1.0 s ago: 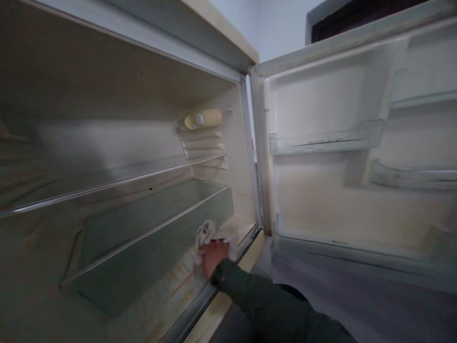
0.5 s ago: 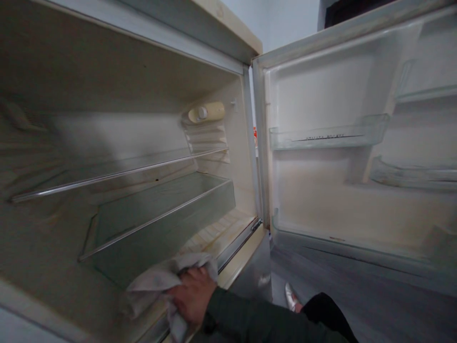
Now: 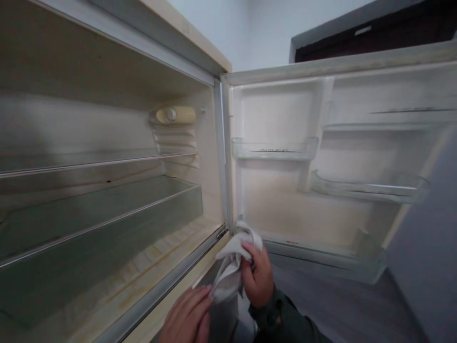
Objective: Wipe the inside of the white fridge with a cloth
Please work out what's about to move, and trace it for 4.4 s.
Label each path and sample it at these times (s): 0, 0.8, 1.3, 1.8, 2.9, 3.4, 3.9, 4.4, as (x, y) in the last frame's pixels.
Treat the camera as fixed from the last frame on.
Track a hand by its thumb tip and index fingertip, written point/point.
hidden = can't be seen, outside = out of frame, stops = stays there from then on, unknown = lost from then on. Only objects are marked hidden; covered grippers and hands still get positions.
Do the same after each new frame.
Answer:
white cloth: (232, 272) (249, 198) (254, 177) (255, 105) hidden (341, 108) (356, 111) (247, 138)
left hand: (207, 300)/(218, 286) (252, 234)/(251, 238) (249, 232)/(251, 239) (246, 233)/(249, 238) unknown
right hand: (246, 258)/(240, 245) (257, 207)/(251, 197) (251, 188)/(244, 184) (262, 130)/(251, 115) unknown

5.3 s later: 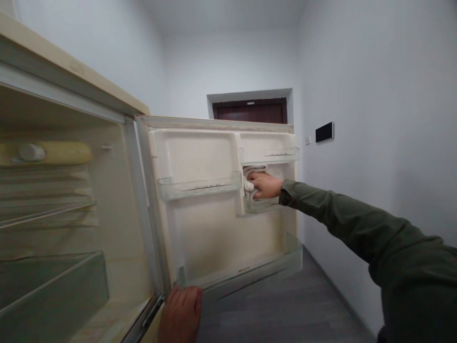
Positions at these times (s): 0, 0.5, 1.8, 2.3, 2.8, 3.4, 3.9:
white cloth: (251, 186) (268, 186) hidden (227, 273) (240, 265) (169, 220) outside
left hand: (200, 292)/(200, 297) (202, 289)/(199, 299) (196, 306)/(198, 285) (201, 305)/(200, 294) (212, 329)/(206, 301) outside outside
right hand: (252, 197)/(248, 191) (270, 184)/(274, 188) unknown

